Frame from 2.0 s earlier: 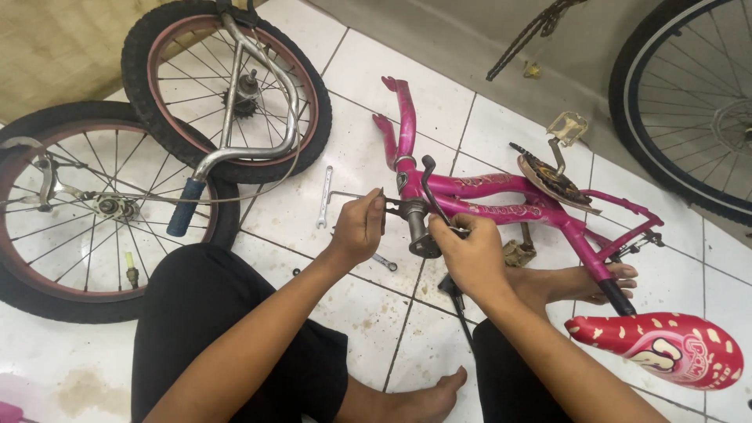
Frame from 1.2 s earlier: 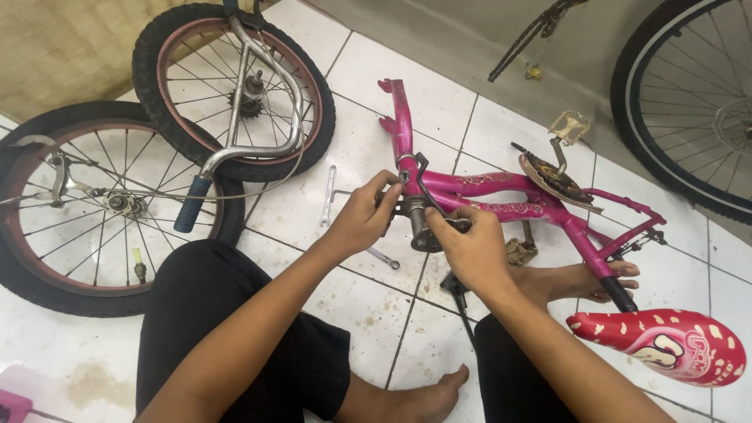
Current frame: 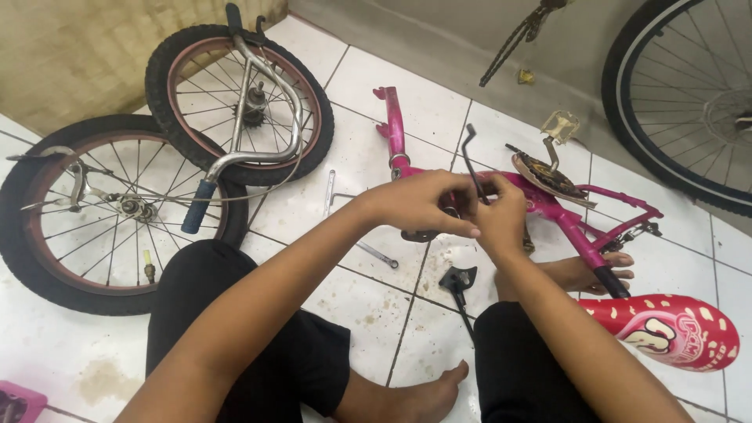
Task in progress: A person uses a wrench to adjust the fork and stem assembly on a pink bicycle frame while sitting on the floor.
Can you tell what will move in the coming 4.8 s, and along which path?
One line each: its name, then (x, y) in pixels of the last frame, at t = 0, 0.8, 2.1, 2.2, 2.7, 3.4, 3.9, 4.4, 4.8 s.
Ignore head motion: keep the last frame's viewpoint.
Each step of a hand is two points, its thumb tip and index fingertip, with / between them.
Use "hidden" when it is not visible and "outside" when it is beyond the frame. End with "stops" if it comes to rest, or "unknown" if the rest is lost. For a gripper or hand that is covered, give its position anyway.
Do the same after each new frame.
dark offset ring wrench: (474, 174) (468, 194) (384, 204) (374, 211) (372, 224) (383, 199) (387, 190) (405, 184) (469, 169)
pink bicycle frame with fork and stem: (526, 197) (514, 192) (500, 189) (499, 192) (494, 190) (492, 193) (495, 196) (493, 192) (505, 192)
left hand: (470, 228)/(470, 207) (421, 200)/(424, 179) (402, 180)/(388, 206) (400, 180)/(389, 206) (381, 180)/(385, 204) (389, 209)/(390, 205) (384, 217)/(393, 193) (394, 212)/(391, 193) (395, 213)/(390, 198)
right hand: (463, 183)/(475, 193) (467, 196)/(448, 220) (387, 243)/(414, 200) (391, 250)/(404, 194) (397, 242)/(384, 210) (396, 236)/(392, 185) (396, 233)/(403, 179) (389, 232)/(413, 190) (444, 198)/(457, 181)

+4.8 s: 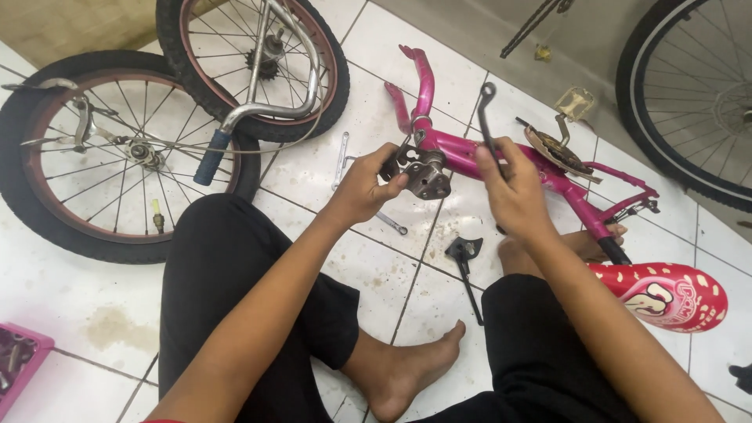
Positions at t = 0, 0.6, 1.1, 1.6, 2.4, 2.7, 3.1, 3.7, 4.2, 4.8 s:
dark offset ring wrench: (490, 141) (475, 182) (427, 177) (427, 166) (464, 176) (507, 157) (490, 192) (495, 182) (492, 191) (492, 174)
left hand: (413, 178)/(405, 166) (411, 177)/(407, 163) (407, 187)/(411, 163) (416, 191)/(423, 137) (424, 185)/(422, 137) (427, 182)/(421, 141) (427, 179)/(408, 120) (436, 171)/(414, 120) (428, 170)/(427, 157) (427, 168)/(412, 115)
right hand: (463, 167)/(475, 153) (442, 220)/(461, 179) (415, 203)/(432, 174) (414, 204)/(426, 171) (436, 189)/(452, 166) (510, 151)/(492, 155) (455, 199)/(464, 163) (485, 181)/(483, 168) (475, 192)/(482, 165) (476, 173)/(459, 174)

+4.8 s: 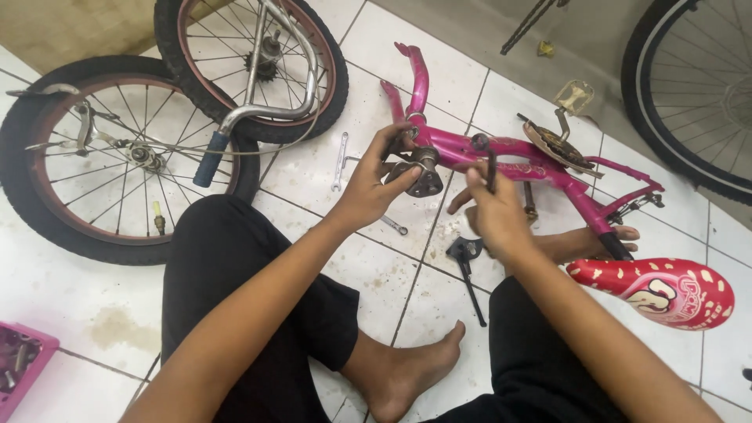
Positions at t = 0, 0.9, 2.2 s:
dark offset ring wrench: (491, 174) (471, 180) (492, 233)
left hand: (423, 169)/(408, 116) (423, 177)/(414, 140) (418, 176)/(419, 137)
right hand: (475, 173)/(458, 175) (465, 193)/(464, 180) (465, 224)/(468, 206)

